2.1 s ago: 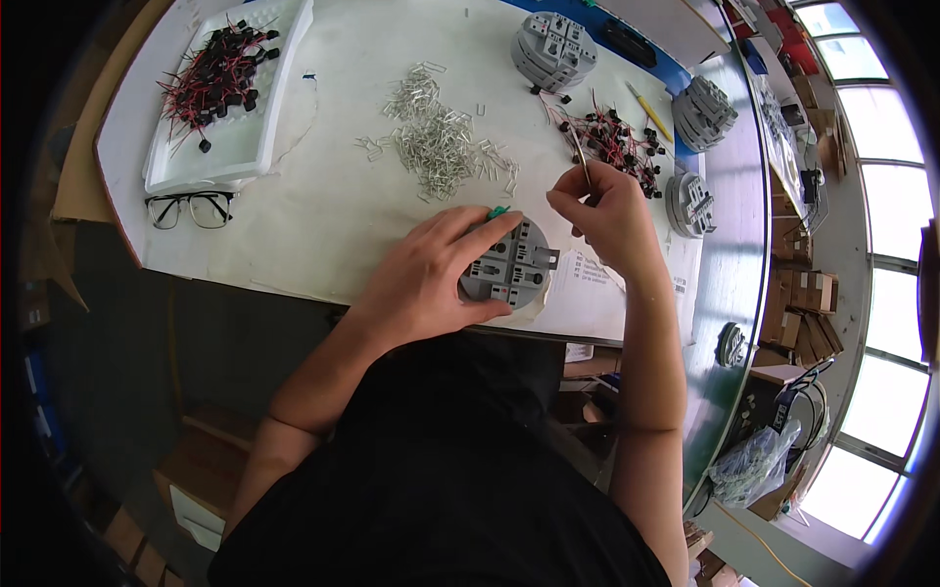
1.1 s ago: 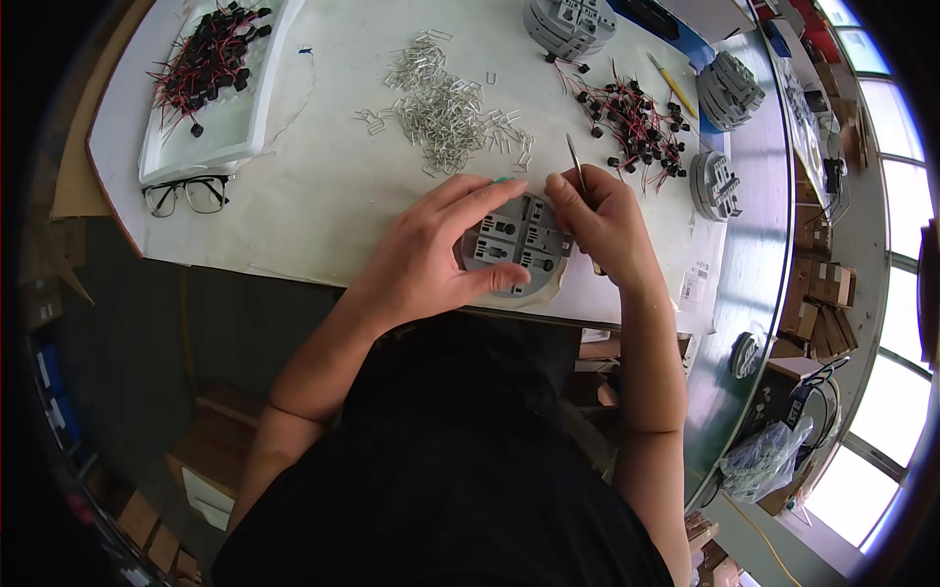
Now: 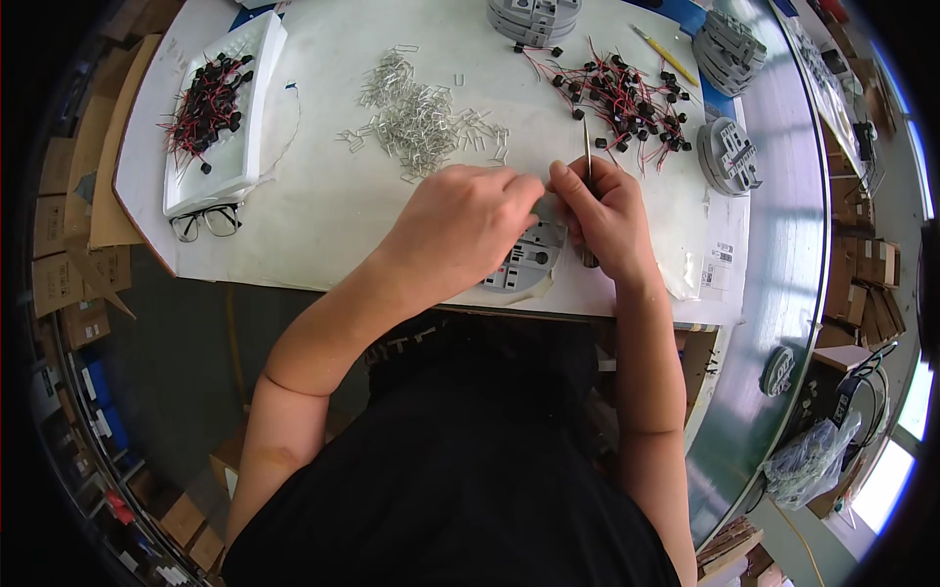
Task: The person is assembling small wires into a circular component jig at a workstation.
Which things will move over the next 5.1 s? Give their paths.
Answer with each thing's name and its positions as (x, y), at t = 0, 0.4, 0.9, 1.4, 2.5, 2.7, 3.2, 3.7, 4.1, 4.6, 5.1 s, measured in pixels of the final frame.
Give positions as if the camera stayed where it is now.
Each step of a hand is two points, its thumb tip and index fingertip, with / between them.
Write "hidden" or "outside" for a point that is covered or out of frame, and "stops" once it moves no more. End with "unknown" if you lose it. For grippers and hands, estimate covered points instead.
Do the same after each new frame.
gray circular jig: (517, 242) (517, 242) (517, 242) (517, 242) (518, 247) (517, 245) (519, 242) (520, 239) (523, 236) (523, 238) (565, 249)
slim metal hand tool: (589, 182) (606, 193) (634, 211) (612, 279) (563, 260) (578, 262) (597, 280) (562, 272) (547, 272) (611, 272) (698, 265)
small green block: (510, 202) (527, 209) (525, 205) (524, 201) (533, 204) (534, 204) (536, 202) (536, 204) (543, 204) (541, 206) hidden
black component with red wires: (579, 114) (577, 113) (560, 209) (547, 249) (544, 253) (544, 254) (546, 258) hidden hidden hidden hidden
left hand: (530, 220)/(526, 199) (529, 227)/(531, 192) (532, 220)/(546, 173) (532, 260)/(532, 249) (525, 261)/(524, 243) (527, 256)/(525, 245) (524, 254)/(519, 246) (521, 258)/(518, 245) (526, 264)/(523, 248) (528, 260)/(523, 250) (540, 283)/(580, 202)
right hand: (551, 165)/(554, 191) (580, 116)/(595, 109) (559, 228)/(572, 201) (547, 261)/(560, 236) (563, 272)/(551, 258) (560, 266)/(553, 242) (568, 272)/(567, 248) (570, 273)/(561, 257) (565, 278)/(564, 266) (653, 242)/(597, 278) (805, 260)/(701, 258)

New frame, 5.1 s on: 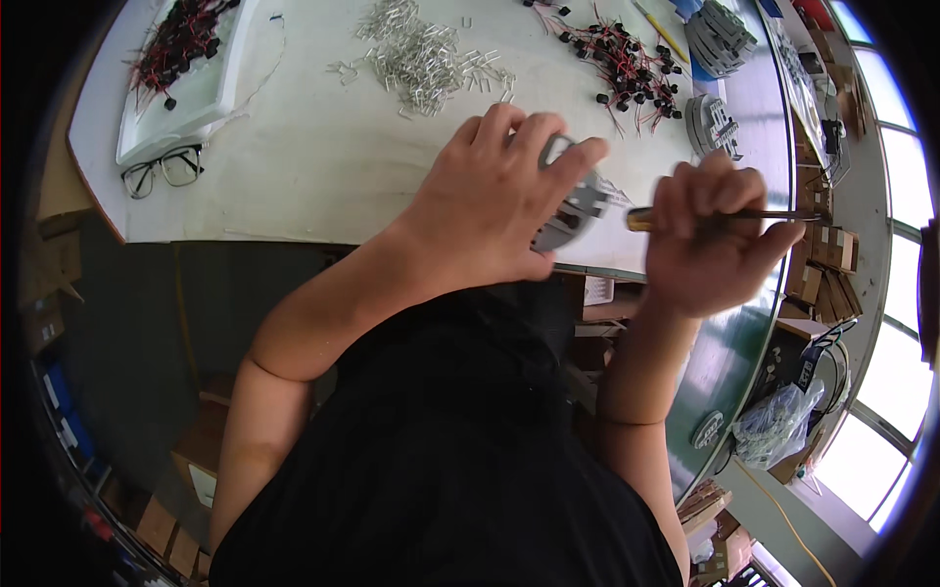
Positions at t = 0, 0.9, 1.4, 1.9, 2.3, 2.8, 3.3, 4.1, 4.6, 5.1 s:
gray circular jig: (570, 200) (537, 181) (536, 167) (533, 169) (531, 167) (526, 167) (527, 168) (643, 152) (760, 232) (749, 284)
gray circular jig: (717, 126) (717, 126) (717, 126) (717, 126) (717, 126) (717, 126) (717, 126) (717, 126) (717, 126) (665, 138)
slim metal hand tool: (712, 217) (539, 202) (529, 200) (526, 197) (519, 195) (512, 190) (521, 193) (604, 242) (574, 185) (542, 133)
small green block: hidden hidden hidden hidden hidden hidden hidden (497, 173) (442, 180) (425, 127)
left hand: (537, 236)/(592, 152) (504, 263)/(504, 125) (521, 250)/(510, 131) (518, 250)/(507, 135) (517, 248)/(510, 137) (523, 253)/(508, 137) (512, 248)/(507, 134) (491, 173)/(490, 147) (455, 182)/(464, 158) (476, 228)/(468, 132)
right hand: (804, 220)/(718, 210) (547, 207)/(576, 220) (544, 206)/(573, 222) (541, 204)/(569, 218) (531, 206)/(557, 217) (532, 202)/(561, 213) (539, 198)/(560, 212) (599, 188)/(648, 170) (768, 221)/(766, 239) (688, 162)/(687, 180)

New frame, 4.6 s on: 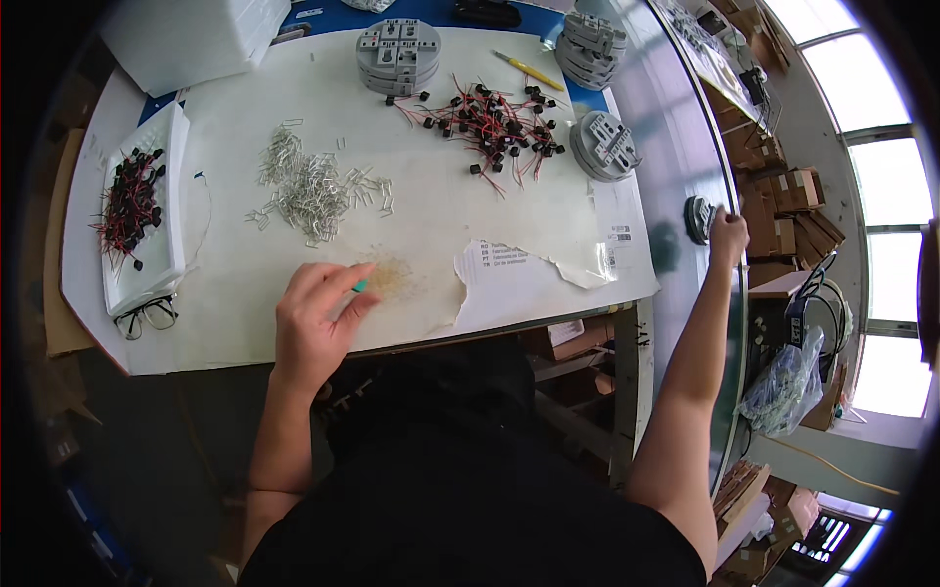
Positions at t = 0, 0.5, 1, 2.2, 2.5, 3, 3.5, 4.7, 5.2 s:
gray circular jig: (699, 220) (637, 303) stops
gray circular jig: (607, 144) (562, 175) (389, 293) (390, 278) (390, 278) (398, 281) stops
slim metal hand tool: (472, 257) (435, 218) (403, 185) (476, 199) (459, 203) (453, 209) (467, 204) (541, 193) (496, 283)
small green block: (360, 286) (323, 255) (370, 243) (373, 232) (367, 229) (368, 229) (387, 240) hidden (403, 243)
black component with red wires: hidden hidden hidden hidden hidden hidden (477, 168) (491, 169) (435, 285)
left hand: (372, 284)/(371, 264) (391, 323)/(353, 253) (411, 338)/(385, 236) (418, 324)/(388, 228) (413, 324)/(382, 222) (411, 322)/(381, 222) (397, 246)/(388, 222) (415, 234)/(395, 183) (421, 292)/(417, 285)
right hand: (710, 204)/(715, 220) (589, 189)/(597, 205) (408, 199)/(408, 186) (433, 206)/(443, 209) (422, 224)/(441, 225) (413, 226)/(437, 235) (433, 199)/(438, 222) (496, 182)/(501, 171) (451, 286)/(441, 267)

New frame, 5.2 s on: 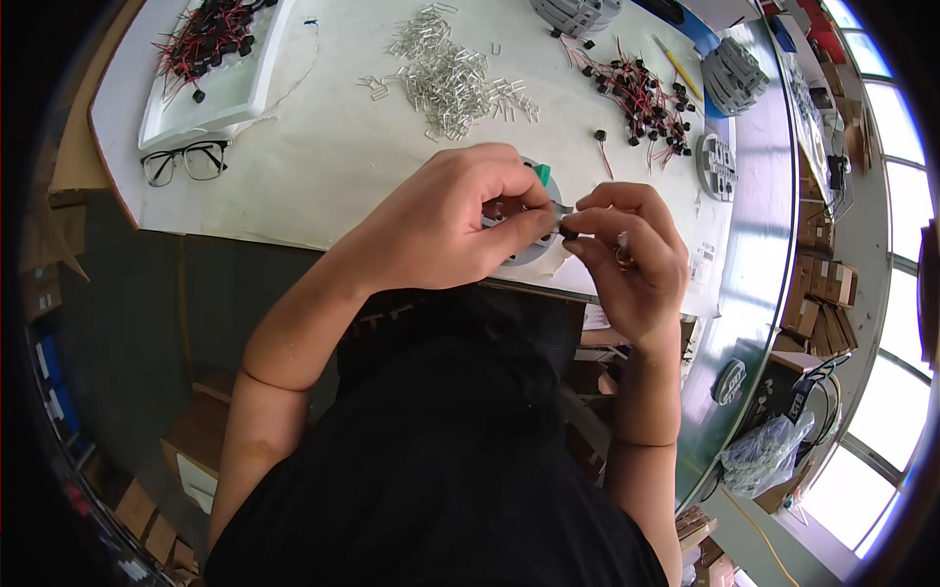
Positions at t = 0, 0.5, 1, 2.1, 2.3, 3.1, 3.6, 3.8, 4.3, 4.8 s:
gray circular jig: (517, 214) (519, 212) (519, 213) (534, 214) (527, 222) (536, 211) (537, 215) stops
slim metal hand tool: (623, 252) (572, 240) (621, 244) (626, 218) (572, 225) (526, 230) (544, 236) (552, 239) (533, 232) (522, 224)
small green block: (542, 175) (540, 177) (540, 183) (485, 178) hidden hidden hidden hidden hidden hidden
black component with red wires: (567, 230) (547, 234) (542, 242) hidden hidden hidden hidden hidden hidden hidden
left hand: (544, 231)/(538, 223) (524, 234)/(520, 218) (524, 233)/(527, 218) (529, 259)/(562, 149) (508, 279)/(526, 149) (519, 283)/(532, 163) (518, 283)/(540, 169) (525, 292)/(540, 171) stops
right hand: (570, 237)/(577, 214) (549, 248)/(553, 228) (650, 234)/(596, 264) (643, 206)/(621, 233) (575, 219)/(591, 237) (537, 233)/(559, 252) (510, 223)/(531, 241) (551, 236)/(572, 254) (541, 236)/(560, 256) (529, 234)/(550, 254)

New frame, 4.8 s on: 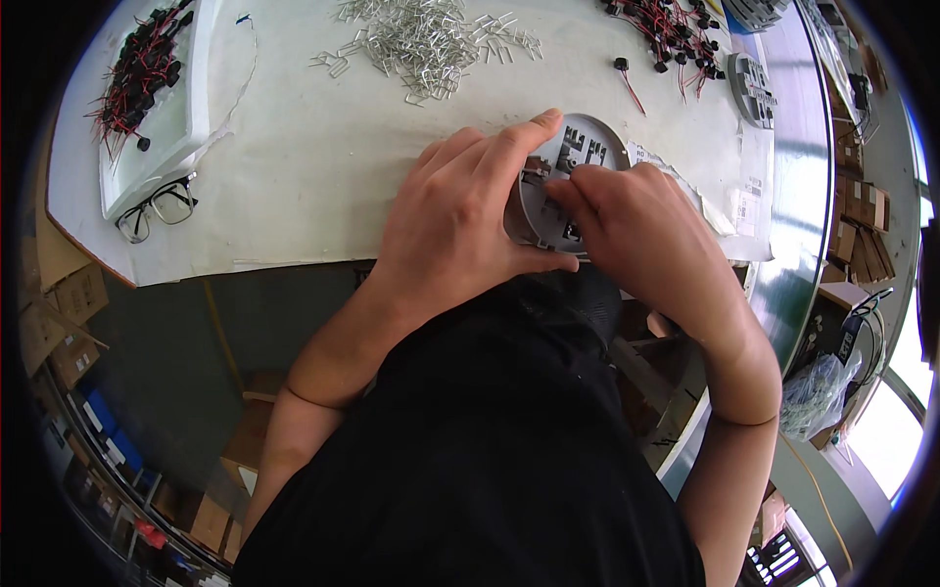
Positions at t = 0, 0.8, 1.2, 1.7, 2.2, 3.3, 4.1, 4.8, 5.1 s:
gray circular jig: (568, 182) (570, 178) (572, 174) (810, 234) (781, 379) stops
gray circular jig: (752, 91) (752, 91) (752, 91) (752, 91) (744, 90) (538, 187) (550, 169) stops
slim metal hand tool: (546, 182) (550, 182) (581, 216) (726, 143) (783, 116) (676, 156) (631, 208) (595, 216) (643, 214)
black component with red wires: (620, 65) (620, 65) (620, 65) (620, 65) (620, 65) (587, 135) (589, 196) stops
left hand: (558, 264)/(555, 122) (556, 265)/(556, 118) (524, 203)/(533, 133) (486, 156)/(499, 139) (485, 189)/(489, 145) (557, 152)/(560, 135) (532, 188)/(531, 184) (559, 179)/(549, 122) (562, 183)/(548, 121)
right hand: (557, 193)/(584, 212) (561, 186)/(584, 204) (547, 255)/(583, 206) (820, 233)/(813, 238) (761, 110)/(762, 104) (583, 153)/(584, 117) (596, 205)/(597, 184) (603, 208)/(590, 192) (591, 192)/(602, 198)

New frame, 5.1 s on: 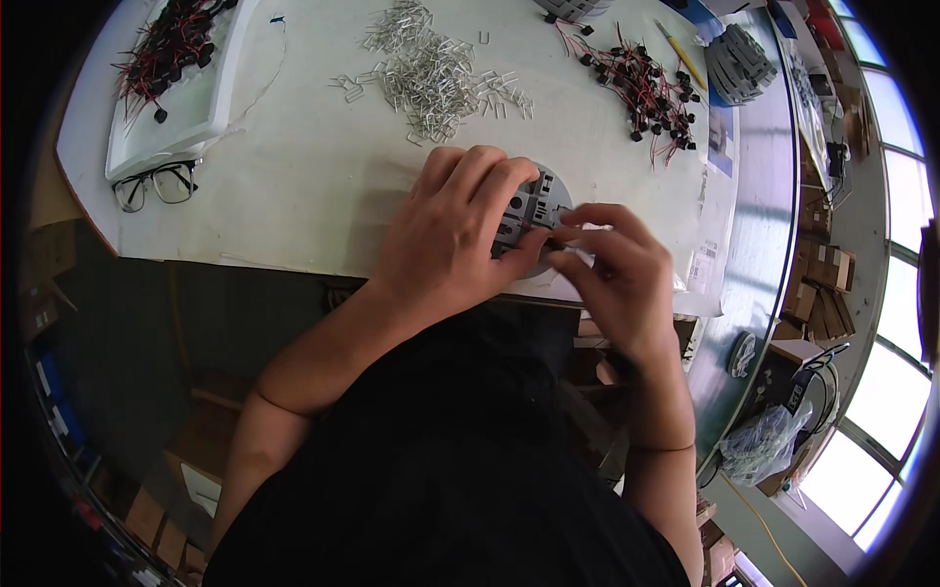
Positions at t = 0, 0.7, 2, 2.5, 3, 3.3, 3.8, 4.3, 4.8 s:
slim metal hand tool: (602, 267) (638, 240) (530, 15) (616, 121) (598, 148) (606, 152) (608, 162) (602, 167) (626, 168)
small green block: hidden hidden (513, 197) (517, 185) (515, 181) (513, 179) (521, 175) (533, 180) hidden
left hand: (533, 231)/(531, 175) (530, 228)/(529, 173) (517, 265)/(541, 172) (522, 270)/(534, 167) unknown
right hand: (558, 243)/(568, 249) (672, 204)/(620, 246) (510, 35)/(534, 37) (566, 129)/(574, 131) (545, 166)/(566, 148) (549, 160)/(567, 163) (584, 134)/(569, 152) (585, 142)/(563, 163) (645, 128)/(598, 147)

